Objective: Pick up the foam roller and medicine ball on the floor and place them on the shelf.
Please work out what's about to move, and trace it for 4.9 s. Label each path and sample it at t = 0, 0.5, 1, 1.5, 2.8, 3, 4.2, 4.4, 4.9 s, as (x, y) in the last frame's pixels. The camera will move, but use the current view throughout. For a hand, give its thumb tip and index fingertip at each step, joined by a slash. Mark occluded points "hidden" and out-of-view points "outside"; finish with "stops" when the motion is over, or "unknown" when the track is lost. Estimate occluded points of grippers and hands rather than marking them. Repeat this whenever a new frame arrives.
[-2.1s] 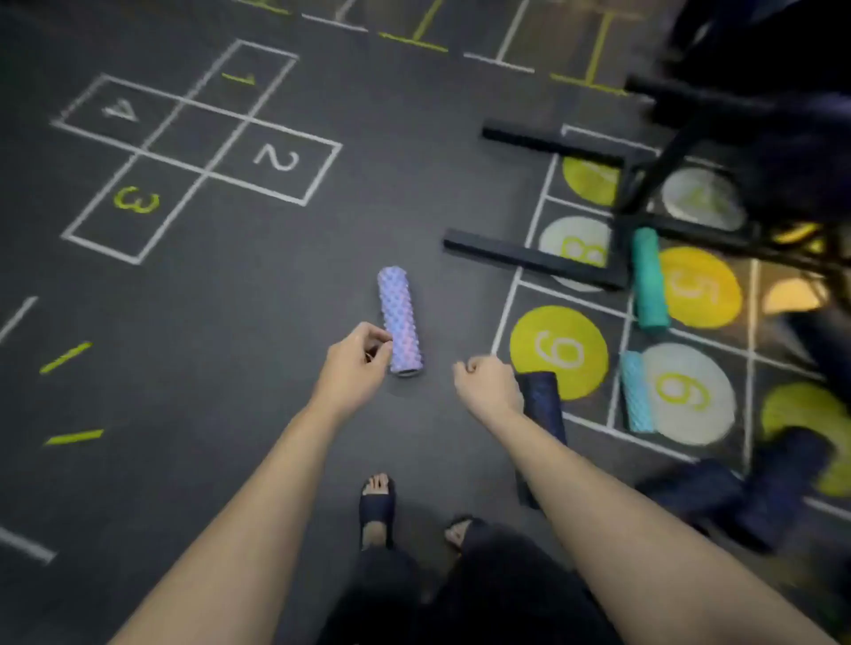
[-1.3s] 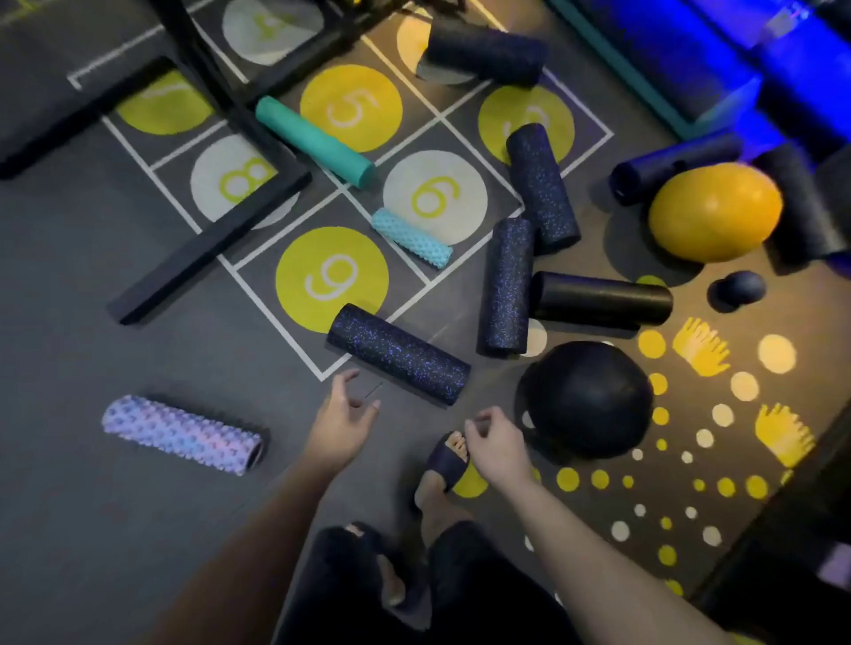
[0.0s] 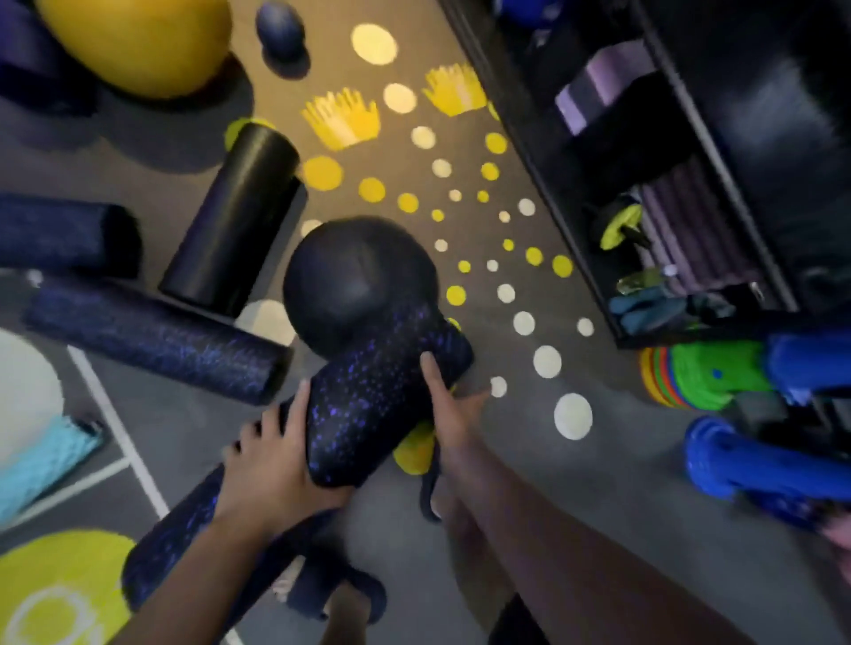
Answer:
blue-speckled black foam roller: (332, 432) (515, 390) (543, 342) stops
large black medicine ball: (360, 283) (360, 283) (360, 283) (365, 291) (422, 60) (421, 61) (411, 61) stops
smooth black foam roller: (229, 219) (229, 219) (229, 219) (229, 219) (229, 219) (229, 219) (457, 45) (479, 161) (498, 276)
left hand: (360, 499)/(304, 380) (579, 373)/(543, 325) (561, 299)/(545, 302) (350, 243)/(291, 255) (396, 46)/(391, 29) (389, 42)/(385, 22) outside (496, 111)/(499, 107) (481, 213)/(492, 217)
right hand: (424, 356)/(484, 377) (590, 359)/(544, 364) (583, 374)/(591, 391) (424, 253)/(433, 311) (427, 21)/outside (426, 17)/outside (492, 3)/(499, 4) (542, 108)/(547, 126) (500, 240)/(536, 238)

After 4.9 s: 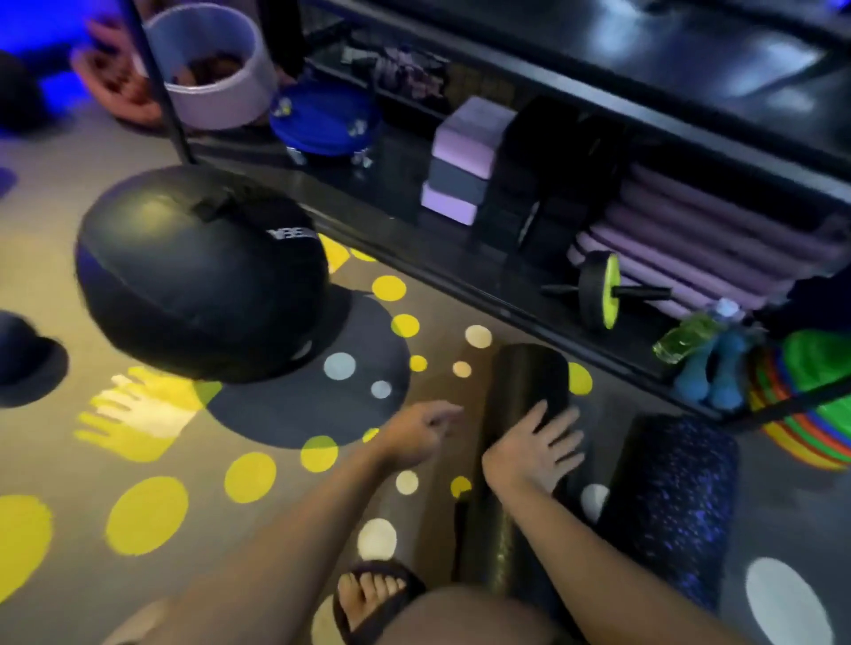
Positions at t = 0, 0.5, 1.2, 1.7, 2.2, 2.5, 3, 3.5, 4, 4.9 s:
smooth black foam roller: (519, 472) hidden hidden hidden hidden hidden hidden hidden (563, 445) (563, 445)
blue-speckled black foam roller: outside outside outside outside outside outside outside outside (384, 483) (487, 504)
left hand: (440, 427)/(459, 415) outside unknown
right hand: (496, 441)/(545, 401) (77, 443)/(75, 415) outside outside unknown

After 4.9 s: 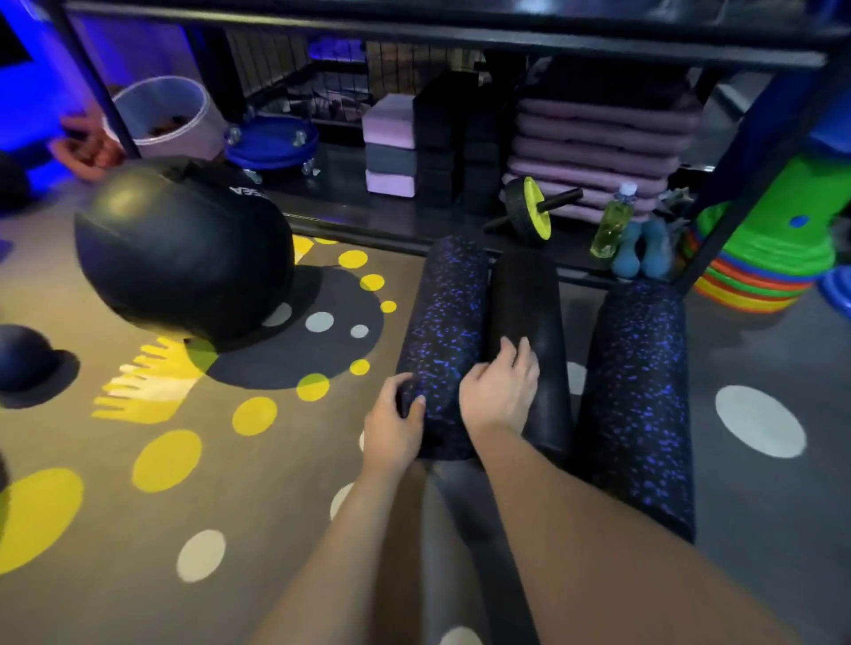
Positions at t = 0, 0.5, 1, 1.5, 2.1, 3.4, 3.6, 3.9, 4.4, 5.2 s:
blue-speckled black foam roller: (445, 343) hidden hidden hidden (507, 367) stops
blue-speckled black foam roller: outside outside outside outside (305, 335) hidden hidden hidden hidden hidden
left hand: (428, 400)/(416, 376) outside outside outside (306, 265)/(280, 261) outside outside outside outside outside
right hand: (487, 369)/(505, 350) (72, 432)/(68, 414) outside outside (313, 277)/(334, 291) outside outside outside outside outside

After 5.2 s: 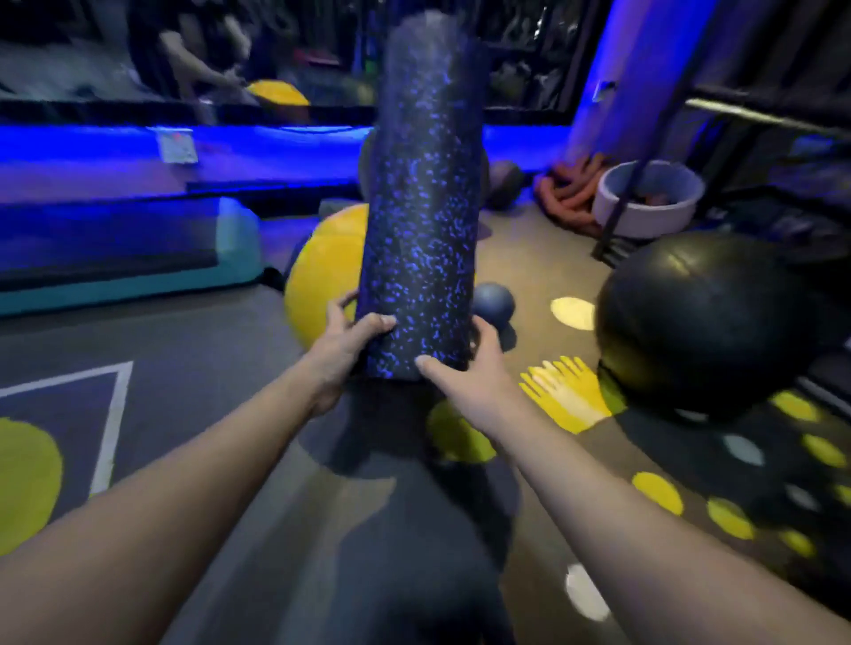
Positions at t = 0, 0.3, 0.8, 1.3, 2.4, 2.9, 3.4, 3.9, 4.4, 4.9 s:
blue-speckled black foam roller: (423, 206) (805, 347) outside outside hidden hidden hidden hidden hidden hidden
yellow and black medicine ball: (328, 279) (328, 279) (328, 279) (328, 279) (389, 299) (454, 350) (542, 357) (644, 380) (641, 369) (642, 337)
left hand: (399, 326)/(368, 296) (783, 433)/(686, 357) outside outside (414, 248)/(376, 227) (509, 263)/(484, 241) (721, 283)/(680, 277) (757, 356)/(709, 273) (692, 292)/(672, 264) (613, 240)/(623, 246)
right hand: (410, 363)/(461, 318) (785, 456)/(760, 456) outside outside (508, 356)/(503, 331) (676, 334)/(675, 313) (691, 324)/(692, 286) (793, 274)/(775, 264) (730, 299)/(728, 284) (673, 257)/(674, 257)

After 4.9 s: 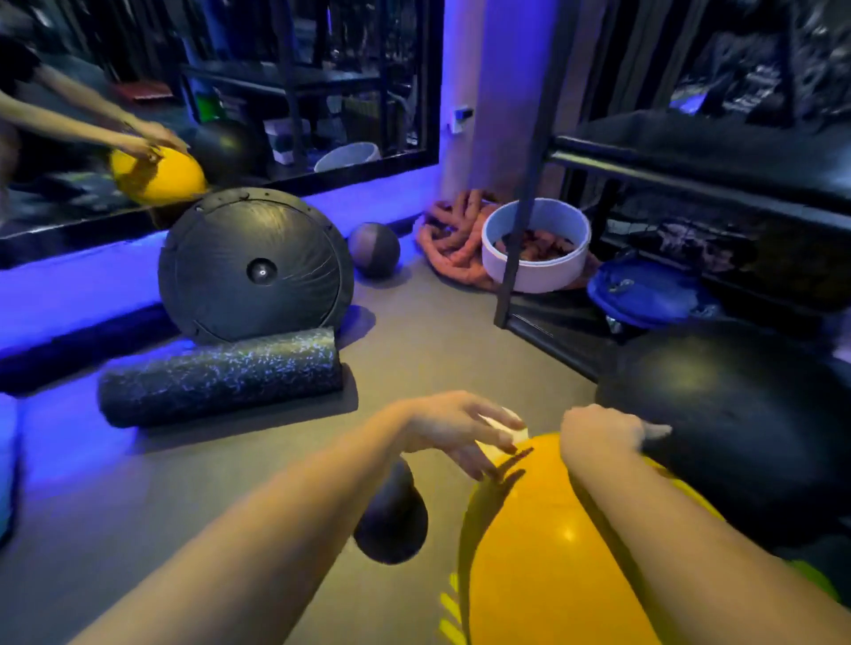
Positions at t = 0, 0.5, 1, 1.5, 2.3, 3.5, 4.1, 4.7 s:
blue-speckled black foam roller: (219, 378) (219, 378) (278, 393) (312, 422) (379, 398) hidden hidden hidden
small dark blue ball: (388, 492) (388, 492) (372, 491) (457, 458) (456, 447) stops
left hand: (504, 439)/(520, 430) (271, 408)/(251, 335) (316, 421)/(321, 346) (355, 427)/(330, 370) (365, 321)/(363, 341) unknown
right hand: (590, 444)/(589, 424) (339, 436)/(366, 423) (339, 527)/(362, 454) (432, 472)/(452, 427) (424, 338)/(457, 396) unknown

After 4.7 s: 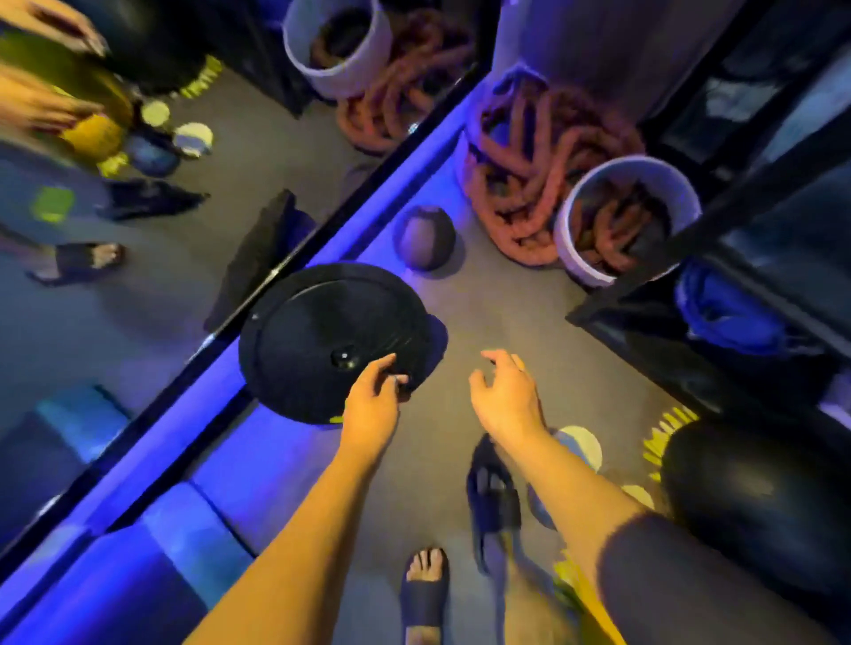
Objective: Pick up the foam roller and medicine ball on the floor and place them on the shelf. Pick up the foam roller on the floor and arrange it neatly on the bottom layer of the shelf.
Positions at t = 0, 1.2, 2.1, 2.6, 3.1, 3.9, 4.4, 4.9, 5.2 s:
small brown and black medicine ball: (424, 238) (460, 269) (588, 427) (650, 506) (650, 506) hidden hidden hidden hidden
left hand: (393, 382)/(398, 358) (469, 270)/(453, 267) (573, 440)/(582, 443) outside unknown
right hand: (479, 374)/(484, 356) (507, 274)/(502, 288) (629, 468)/(616, 464) outside unknown

